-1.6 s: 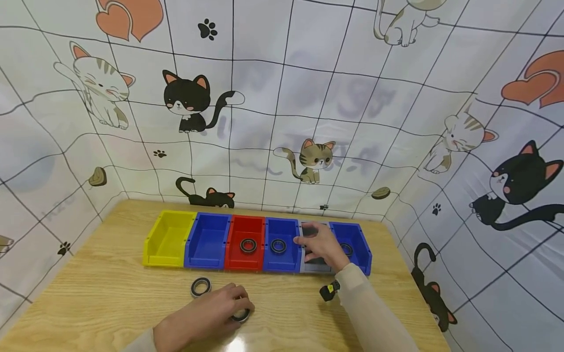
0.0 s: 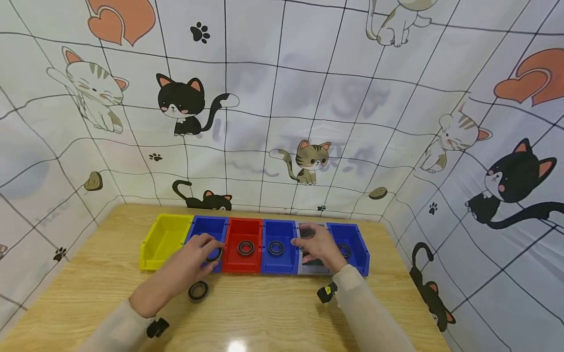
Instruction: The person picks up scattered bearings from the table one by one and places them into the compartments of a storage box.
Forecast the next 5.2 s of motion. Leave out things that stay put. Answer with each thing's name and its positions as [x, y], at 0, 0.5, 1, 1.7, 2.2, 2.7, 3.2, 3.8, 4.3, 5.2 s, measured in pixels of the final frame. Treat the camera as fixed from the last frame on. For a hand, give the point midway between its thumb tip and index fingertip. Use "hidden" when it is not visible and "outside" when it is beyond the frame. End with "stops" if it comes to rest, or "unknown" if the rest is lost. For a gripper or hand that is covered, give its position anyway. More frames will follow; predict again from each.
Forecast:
left hand: [224, 257] [220, 245] [219, 245] [218, 246] [218, 256] [218, 277] [217, 290] [212, 295] stops

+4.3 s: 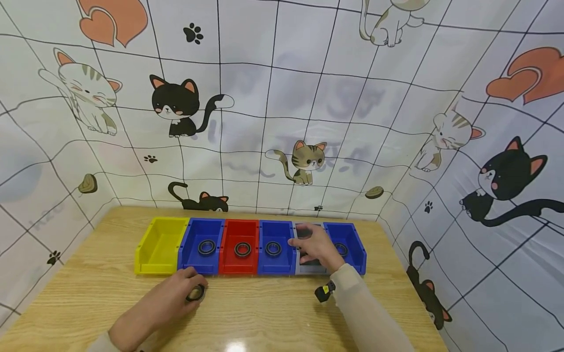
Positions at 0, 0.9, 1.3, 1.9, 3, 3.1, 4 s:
black ring bearing: [195, 292] [194, 293] [195, 291] [192, 266] [167, 239] [167, 239] hidden
left hand: [208, 298] [207, 298] [208, 296] [205, 270] [175, 240] stops

